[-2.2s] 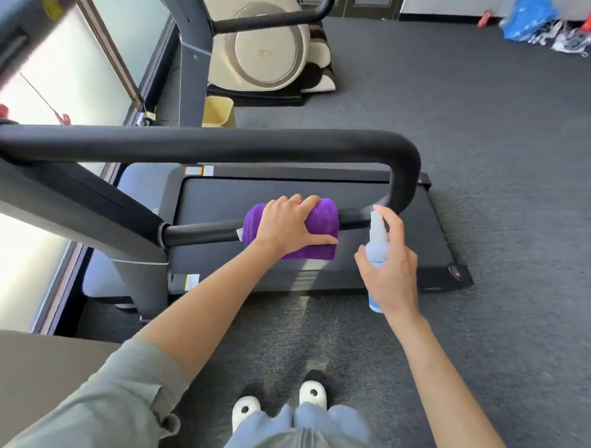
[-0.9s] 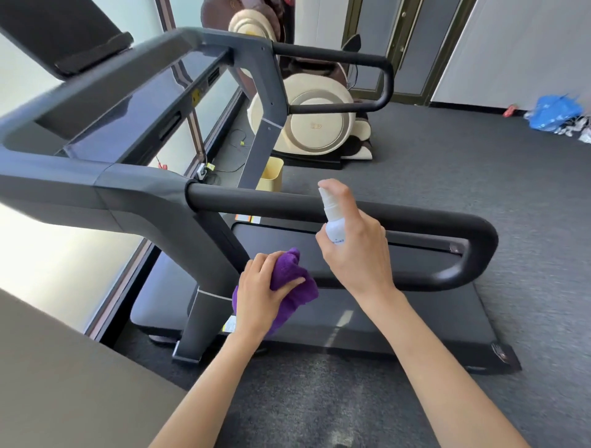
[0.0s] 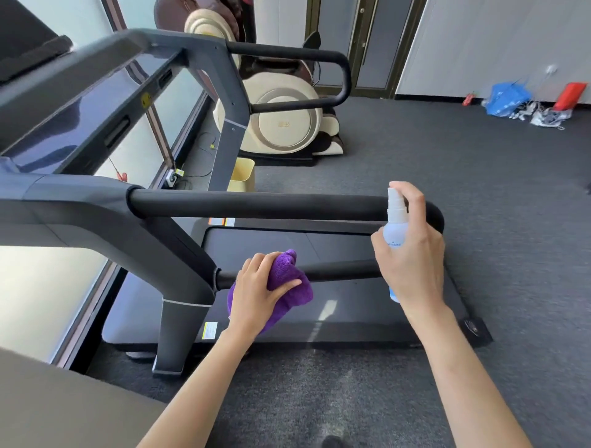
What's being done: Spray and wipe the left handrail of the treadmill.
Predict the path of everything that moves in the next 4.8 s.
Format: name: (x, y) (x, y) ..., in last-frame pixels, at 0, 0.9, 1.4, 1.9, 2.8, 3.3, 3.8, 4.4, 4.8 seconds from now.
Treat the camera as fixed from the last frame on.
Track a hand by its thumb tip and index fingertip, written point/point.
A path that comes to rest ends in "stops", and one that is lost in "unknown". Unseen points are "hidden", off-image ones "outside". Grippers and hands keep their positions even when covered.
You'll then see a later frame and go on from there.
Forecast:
purple microfiber cloth: (274, 289) (241, 324) (262, 327) (255, 274) (260, 281) (266, 281) (316, 276) (324, 276) (330, 275)
small white spray bottle with blue label: (398, 242) (353, 292) (389, 305) (367, 309) (357, 299) (353, 296) (391, 302) (404, 298) (437, 294)
left hand: (300, 278)/(284, 257) (261, 308)/(247, 287) (285, 313)/(269, 288) (282, 269)/(261, 242) (286, 256)/(269, 269) (287, 267)/(265, 261) (347, 253)/(328, 262) (351, 253)/(337, 258) (355, 267)/(333, 250)
right hand: (383, 232)/(395, 186) (347, 292)/(344, 254) (380, 299)/(381, 264) (354, 302)/(355, 266) (344, 295)/(343, 258) (340, 290)/(339, 255) (375, 295)/(381, 259) (389, 290)/(396, 257) (419, 287)/(431, 254)

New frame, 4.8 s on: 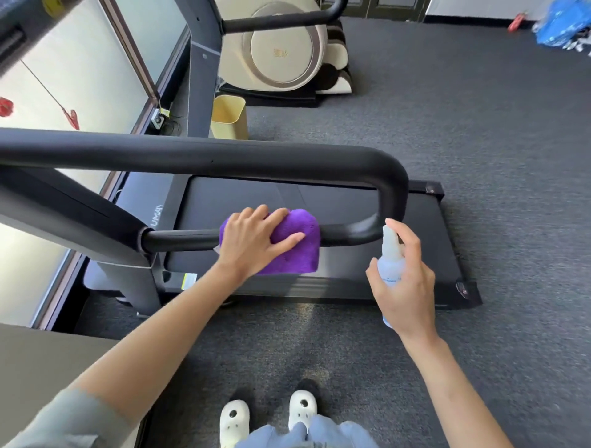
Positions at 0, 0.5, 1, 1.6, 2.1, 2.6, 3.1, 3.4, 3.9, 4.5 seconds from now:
purple microfiber cloth: (273, 242) (329, 239) (361, 230) (274, 242) (270, 245) (212, 247) (193, 262) (186, 269) (192, 249) (190, 245)
small white spray bottle with blue label: (392, 273) (418, 273) (433, 278) (387, 280) (382, 285) (358, 292) (309, 288) (312, 285) (305, 276) (313, 271)
left hand: (301, 234)/(284, 212) (371, 221)/(344, 218) (394, 214)/(366, 192) (309, 255)/(289, 215) (307, 249)/(283, 219) (250, 235)/(228, 224) (162, 241)/(162, 256) (149, 254)/(151, 271) (169, 220)/(175, 247) (164, 217)/(168, 251)
right hand: (374, 262)/(390, 225) (396, 259)/(419, 221) (410, 264)/(437, 224) (368, 267)/(382, 229) (363, 272)/(377, 233) (339, 277)/(351, 237) (291, 278)/(295, 237) (294, 276)/(296, 235) (288, 271)/(288, 230) (295, 265)/(297, 225)

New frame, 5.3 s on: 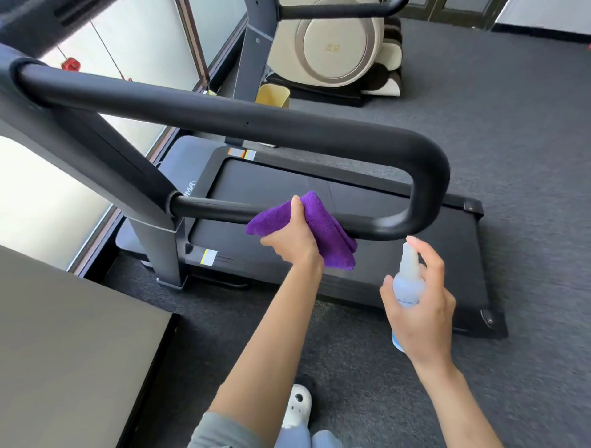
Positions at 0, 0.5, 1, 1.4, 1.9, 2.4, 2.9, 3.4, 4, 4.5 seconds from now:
purple microfiber cloth: (305, 230) (325, 235) (346, 265) (231, 219) (181, 117) (157, 134) (74, 103) (110, 117) (148, 120) (89, 113)
small white spray bottle with blue label: (407, 295) (445, 312) (452, 322) (411, 295) (376, 265) (328, 229) (308, 218) (292, 219) (297, 221) (288, 214)
left hand: (294, 194)/(277, 225) (313, 200)/(302, 221) (339, 222)/(320, 241) (263, 200)/(213, 170) (234, 82)/(136, 19) (207, 97)/(188, 78) (155, 62)/(160, 44) (164, 45)/(150, 82) (183, 58)/(178, 84) (98, 31)/(106, 67)
right hand: (386, 279)/(408, 243) (423, 292)/(454, 255) (428, 301)/(464, 263) (384, 274)/(419, 229) (348, 247)/(376, 197) (305, 214)/(323, 159) (288, 206)/(300, 149) (273, 207)/(284, 153) (278, 210)/(290, 158) (269, 202)/(277, 148)

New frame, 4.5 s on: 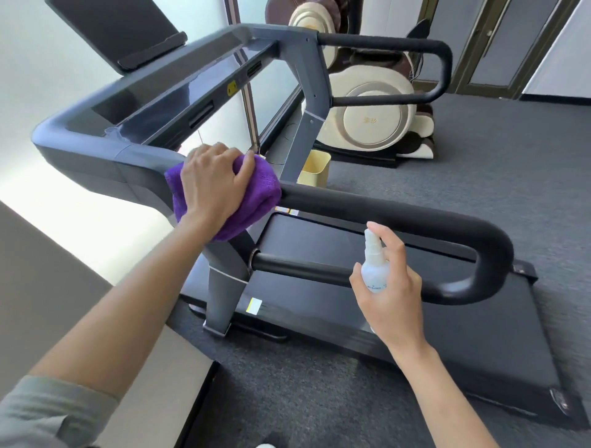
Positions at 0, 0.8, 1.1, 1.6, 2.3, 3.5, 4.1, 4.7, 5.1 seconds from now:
purple microfiber cloth: (224, 195) (349, 211) (306, 211) (429, 223) (324, 211) (259, 208) (248, 206) (279, 212) (321, 220)
small white spray bottle with blue label: (375, 278) (465, 305) (485, 306) (518, 335) (433, 298) (412, 306) (431, 301) (450, 271) (530, 251)
left hand: (247, 146)/(237, 163) (406, 182)/(375, 189) (346, 179)/(325, 180) (510, 218)/(463, 209) (369, 179)/(340, 186) (229, 162)/(217, 198) (230, 150)/(212, 194) (284, 161)/(230, 198) (331, 161)/(266, 206)
right hand: (354, 266)/(370, 227) (437, 284)/(470, 242) (455, 285)/(491, 241) (483, 308)/(531, 268) (404, 278)/(434, 233) (384, 291)/(410, 247) (399, 282)/(428, 243) (416, 256)/(452, 204) (485, 246)/(518, 192)

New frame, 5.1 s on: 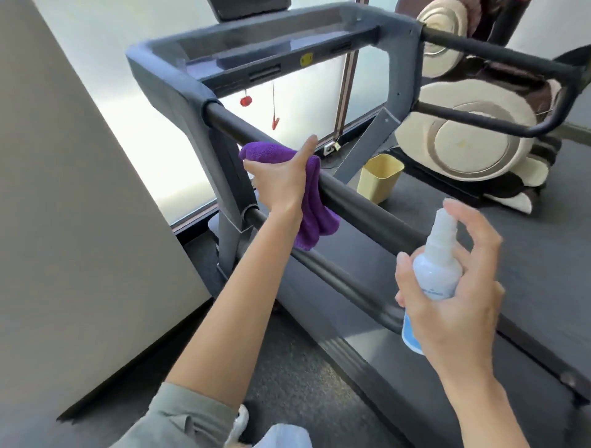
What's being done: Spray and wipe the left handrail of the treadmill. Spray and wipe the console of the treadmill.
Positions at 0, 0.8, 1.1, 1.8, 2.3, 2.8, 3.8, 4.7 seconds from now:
purple microfiber cloth: (294, 189) (377, 254) (423, 287) (458, 289) (448, 291) (452, 307) (400, 259) (321, 215)
small white spray bottle with blue label: (434, 278) (571, 310) outside outside outside outside (542, 274) (431, 124)
left hand: (315, 133)/(254, 159) (430, 198)/(328, 205) (463, 242)/(381, 247) (490, 265)/(429, 250) (471, 248)/(418, 253) (498, 279)/(403, 276) (431, 204)/(358, 195) (341, 179)/(287, 166)
right hand: (399, 257)/(444, 208) (514, 297)/(567, 246) (569, 294)/outside (570, 306)/outside (567, 296)/outside (565, 315)/outside (503, 263)/(543, 216) (406, 134)/(408, 77)

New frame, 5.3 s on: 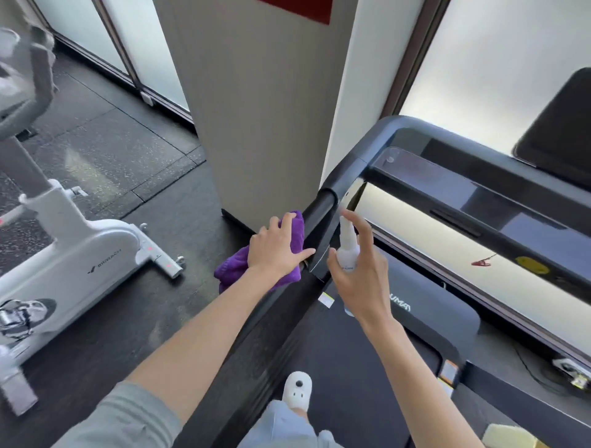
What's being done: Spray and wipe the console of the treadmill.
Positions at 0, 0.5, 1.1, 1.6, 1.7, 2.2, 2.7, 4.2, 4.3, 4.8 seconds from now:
purple microfiber cloth: (265, 256) (305, 215) (321, 199) (323, 195) (316, 202) (317, 201) (318, 200) (334, 180) (346, 168) (338, 176)
small white spray bottle with blue label: (349, 261) (389, 206) (410, 182) (416, 156) (415, 157) (427, 152) (463, 139) (444, 156) (446, 155) (443, 159)
left hand: (313, 249)/(288, 215) (350, 205)/(320, 181) (353, 193)/(328, 162) (351, 179)/(323, 163) (348, 194)/(319, 171) (350, 191)/(320, 170) (353, 188)/(319, 172) (370, 170)/(346, 149) (381, 157)/(359, 133) (369, 175)/(349, 149)
right hand: (332, 252)/(342, 213) (371, 203)/(376, 166) (393, 184)/(392, 149) (401, 158)/(402, 124) (401, 159)/(402, 124) (416, 158)/(416, 123) (454, 142)/(460, 111) (419, 155)/(438, 120) (422, 154)/(440, 119) (420, 159)/(436, 126)

